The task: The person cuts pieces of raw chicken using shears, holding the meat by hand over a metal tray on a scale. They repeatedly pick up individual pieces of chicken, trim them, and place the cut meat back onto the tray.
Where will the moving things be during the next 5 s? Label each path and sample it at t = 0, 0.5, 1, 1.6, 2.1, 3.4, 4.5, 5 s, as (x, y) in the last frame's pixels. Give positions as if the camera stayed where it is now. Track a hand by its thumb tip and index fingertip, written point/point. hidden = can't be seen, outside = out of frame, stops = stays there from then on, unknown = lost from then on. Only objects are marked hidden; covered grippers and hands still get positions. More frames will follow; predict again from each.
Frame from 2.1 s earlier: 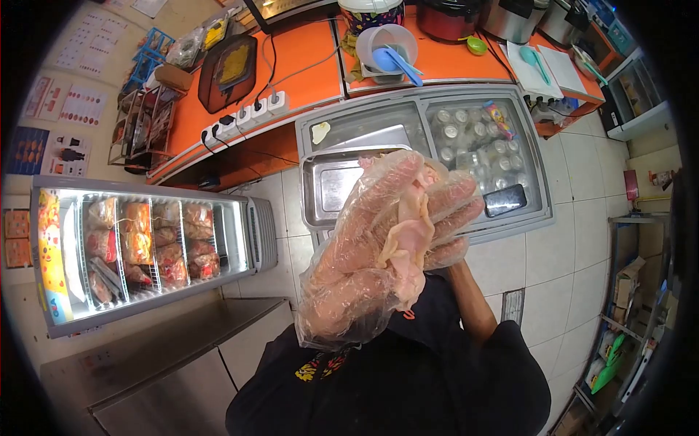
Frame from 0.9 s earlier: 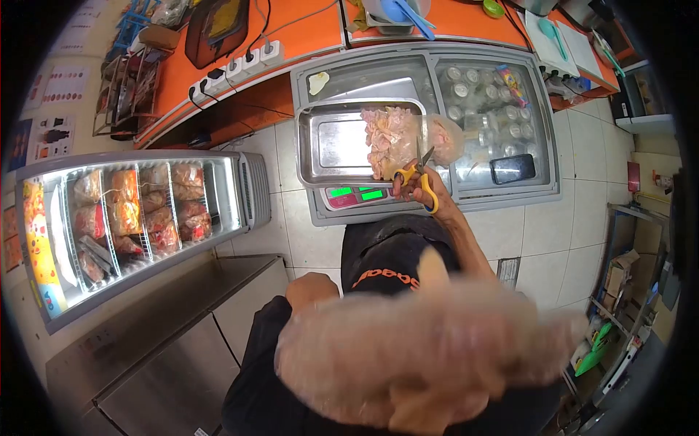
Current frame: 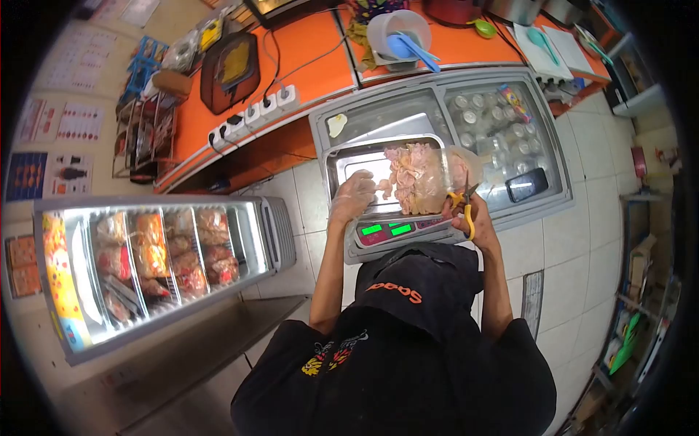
yellow-handled shears: (466, 203) (501, 224) (519, 238) (486, 216) (402, 206) (366, 217) (374, 216) (376, 213)
pale raw chicken piece: hidden hidden hidden (437, 160) (371, 200) (345, 204) (350, 206) (355, 204)
left hand: (376, 195)/(372, 174) (393, 197)/(392, 186) (464, 164)/(462, 163) (430, 149)/(431, 145) (377, 190)/(362, 176) (344, 203)/(351, 198) (361, 211)/(356, 212) (366, 208)/(362, 212)
right hand: (450, 222)/(453, 196) (480, 238)/(489, 219) (501, 245)/(516, 234) (468, 229)/(482, 214) (398, 230)/(401, 216) (363, 241)/(377, 230) (365, 224)/(366, 226) (370, 223)/(377, 225)

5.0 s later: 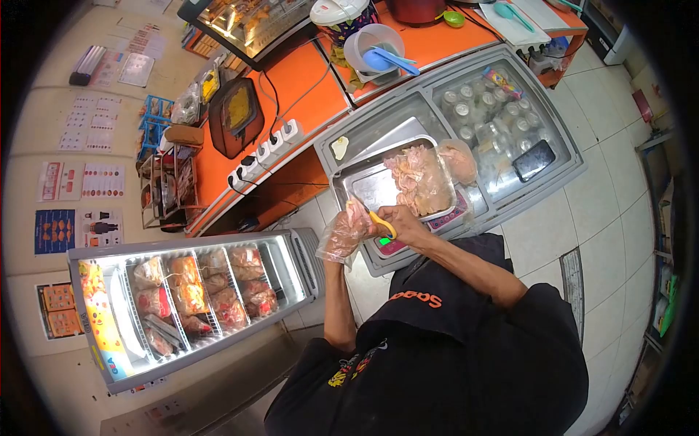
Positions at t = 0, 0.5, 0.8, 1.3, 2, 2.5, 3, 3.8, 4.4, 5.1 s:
yellow-handled shears: (375, 218) (380, 206) (392, 195) (435, 191) (395, 211) (392, 226) (407, 208) (373, 235) (365, 232) (356, 232)
pale raw chicken piece: (356, 215) (360, 202) (371, 190) (382, 200) (355, 201) (359, 196) (335, 211) (350, 204) (338, 214) (341, 217)
left hand: (366, 216)/(365, 221) (367, 206)/(369, 211) (375, 203)/(374, 208) (390, 204)/(365, 176) (356, 194)/(357, 188) (351, 190)/(357, 188) (325, 197)/(325, 198) (351, 201)/(341, 197) (344, 212)/(328, 195) (336, 218)/(346, 214)
right hand: (369, 228)/(379, 229) (374, 215)/(382, 218) (383, 201)/(387, 202) (427, 203)/(435, 206) (393, 227)/(410, 216) (384, 242)/(402, 228) (402, 224)/(415, 216) (372, 246)/(367, 242) (357, 238)/(360, 242) (351, 247)/(346, 237)

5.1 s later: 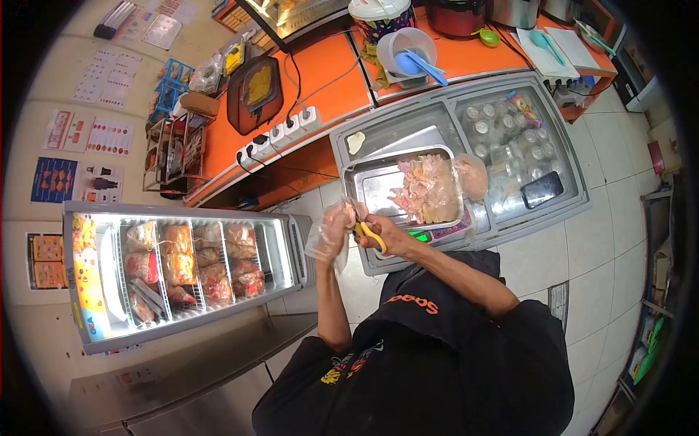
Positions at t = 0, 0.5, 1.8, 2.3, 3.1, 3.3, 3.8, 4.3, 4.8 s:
yellow-handled shears: (364, 229) (373, 224) (388, 210) (443, 189) (493, 201) (489, 213) (461, 249) (477, 244) (492, 225)
pale raw chicken piece: (352, 211) (357, 208) (369, 192) (392, 170) hidden hidden hidden hidden hidden
left hand: (346, 212)/(356, 209) (359, 204)/(363, 212) (366, 190)/(373, 184) (393, 194)/(389, 168) (413, 174)/(420, 165) (421, 165)/(423, 155) (477, 175)/(480, 169) (479, 181)/(477, 174) (484, 181)/(488, 163)
right hand: (357, 243)/(353, 232) (364, 232)/(367, 231) (393, 224)/(385, 212) (444, 199)/(436, 195) (480, 199)/(490, 201) (469, 216)/(482, 208) (454, 255)/(465, 247) (466, 249)/(481, 246) (482, 222)/(496, 222)

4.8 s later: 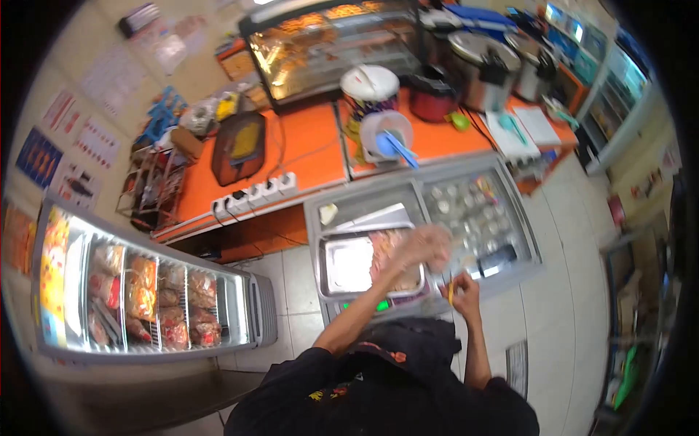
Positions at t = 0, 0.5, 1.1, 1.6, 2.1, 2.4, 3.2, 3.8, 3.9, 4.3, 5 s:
yellow-handled shears: (450, 290) (405, 289) (368, 287) (375, 284) (370, 282) (357, 303) (356, 297) (344, 302) (347, 298) (350, 296) (351, 289)
long pink raw chicken piece: (437, 251) (390, 229) (359, 262) (349, 267) (341, 267) (335, 281) (338, 281) (327, 285) (330, 282) (332, 280) (333, 276)
left hand: (444, 253)/(448, 237) (384, 205)/(376, 187) (347, 256)/(351, 243) (359, 270)/(353, 239) (346, 265)/(349, 243) (339, 270)/(331, 241) (344, 287)/(343, 279) (327, 278)/(335, 280) (336, 282)/(333, 289) (340, 294)/(335, 289) (342, 291)/(331, 291)
right hand: (441, 288)/(453, 287) (407, 299)/(393, 292) (361, 309)/(360, 289) (370, 307)/(366, 285) (361, 293)/(367, 287) (366, 319)/(347, 308) (361, 314)/(349, 305) (342, 323)/(330, 307) (341, 315)/(336, 303) (341, 306)/(339, 300) (345, 295)/(340, 297)

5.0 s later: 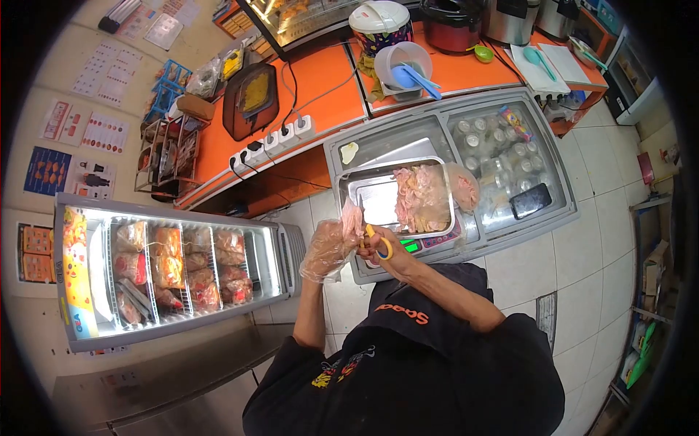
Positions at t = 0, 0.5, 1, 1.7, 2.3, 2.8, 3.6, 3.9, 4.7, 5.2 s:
yellow-handled shears: (370, 232) (374, 224) (406, 205) (429, 210) (431, 176) (434, 234) (362, 245) stops
long pink raw chicken piece: (352, 218) (358, 214) (357, 219) (353, 215) (343, 245) (370, 212) (343, 232) (338, 225) (343, 231) (350, 231)
left hand: (362, 235)/(350, 235) (370, 235)/(358, 235) (364, 216)/(360, 211) (344, 202)/(339, 187) (354, 247)/(347, 240) (381, 213)/(368, 180) (340, 227)/(350, 216) (346, 221)/(321, 190) (337, 225)/(345, 218) (354, 239)/(354, 226)
right hand: (364, 239)/(359, 241) (366, 229)/(362, 232) (399, 218)/(418, 209) (441, 202)/(440, 193) (444, 185)/(445, 163) (432, 253)/(439, 231) (356, 262)/(354, 248) (359, 261)/(360, 254) (353, 262)/(354, 252) (350, 257)/(352, 247)

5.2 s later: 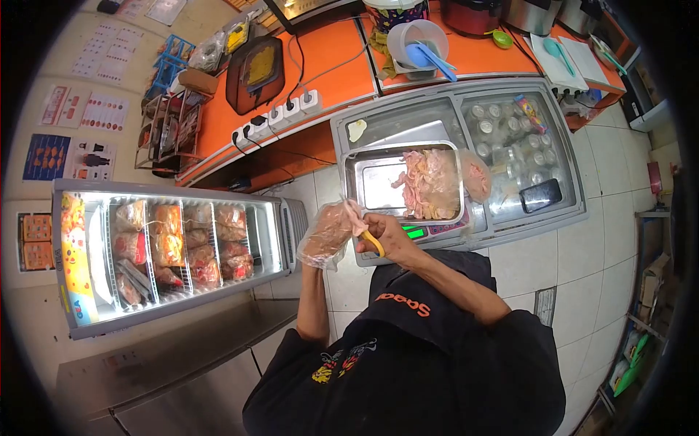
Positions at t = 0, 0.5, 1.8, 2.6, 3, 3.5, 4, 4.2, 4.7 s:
yellow-handled shears: (366, 233) (373, 225) (464, 209) (460, 214) (456, 217) (461, 219) (467, 213) (473, 213) (512, 213)
long pink raw chicken piece: (355, 217) (357, 209) (395, 192) (413, 322) (384, 300) (378, 198) hidden hidden hidden
left hand: (360, 225)/(360, 212) (367, 223)/(361, 217) (399, 191)/(392, 158) (351, 403)/(278, 357) (344, 364)/(284, 308) (377, 195)/(373, 179) (419, 179)/(414, 156) (428, 181)/(427, 160) (483, 179)/(482, 174)
right hand: (354, 246)/(357, 235) (360, 239)/(367, 233) (449, 217)/(459, 215) (447, 221)/(457, 218) (442, 224)/(452, 220) (449, 226)/(459, 222) (454, 219)/(467, 219) (458, 219)/(472, 216) (499, 214)/(507, 209)

